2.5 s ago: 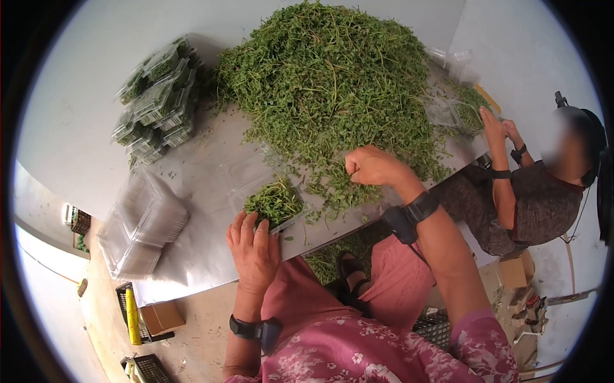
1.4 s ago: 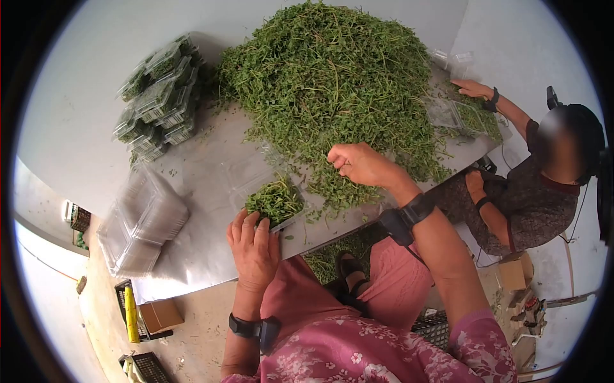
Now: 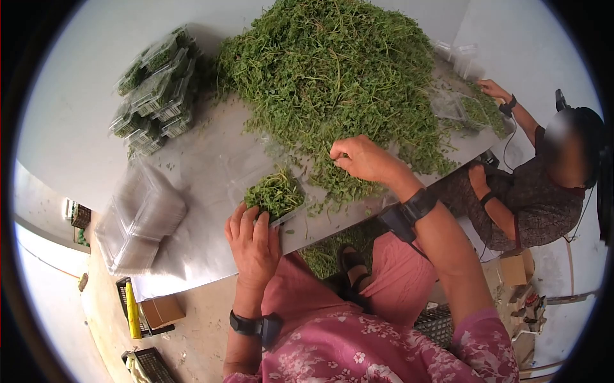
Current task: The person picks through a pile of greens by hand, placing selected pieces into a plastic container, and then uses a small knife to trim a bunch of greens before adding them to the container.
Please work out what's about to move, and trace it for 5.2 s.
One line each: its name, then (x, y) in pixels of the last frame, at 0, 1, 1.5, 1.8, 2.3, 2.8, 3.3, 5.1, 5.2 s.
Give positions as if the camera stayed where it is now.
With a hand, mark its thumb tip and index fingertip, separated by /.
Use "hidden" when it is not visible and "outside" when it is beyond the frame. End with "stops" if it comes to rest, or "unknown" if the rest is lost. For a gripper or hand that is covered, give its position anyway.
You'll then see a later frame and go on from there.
right hand: (339, 161)/(334, 156) (366, 118)/(360, 106) (334, 144)/(336, 138) (339, 163)/(334, 160) (368, 128)/(362, 121) (376, 122)/(376, 114) (372, 130)/(373, 121) (356, 143)/(351, 132) (356, 142)/(350, 131)

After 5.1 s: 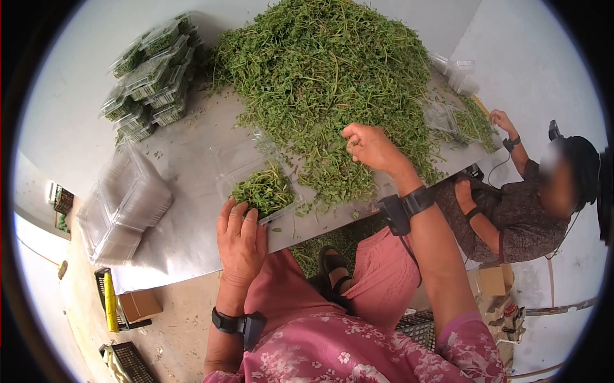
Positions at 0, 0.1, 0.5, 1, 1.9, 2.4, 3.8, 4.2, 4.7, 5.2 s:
small pinch of green sprigs: hidden hidden hidden (342, 149) (333, 154) (331, 156) (347, 141) (356, 142) (356, 143) hidden
right hand: (348, 146)/(344, 135) (349, 145)/(344, 134) (347, 145)/(345, 135) (342, 152)/(343, 146) (332, 159)/(333, 154) (328, 160)/(329, 155) (342, 148)/(345, 147) (351, 147)/(350, 140) (348, 149)/(350, 147) (322, 159)/(325, 159)

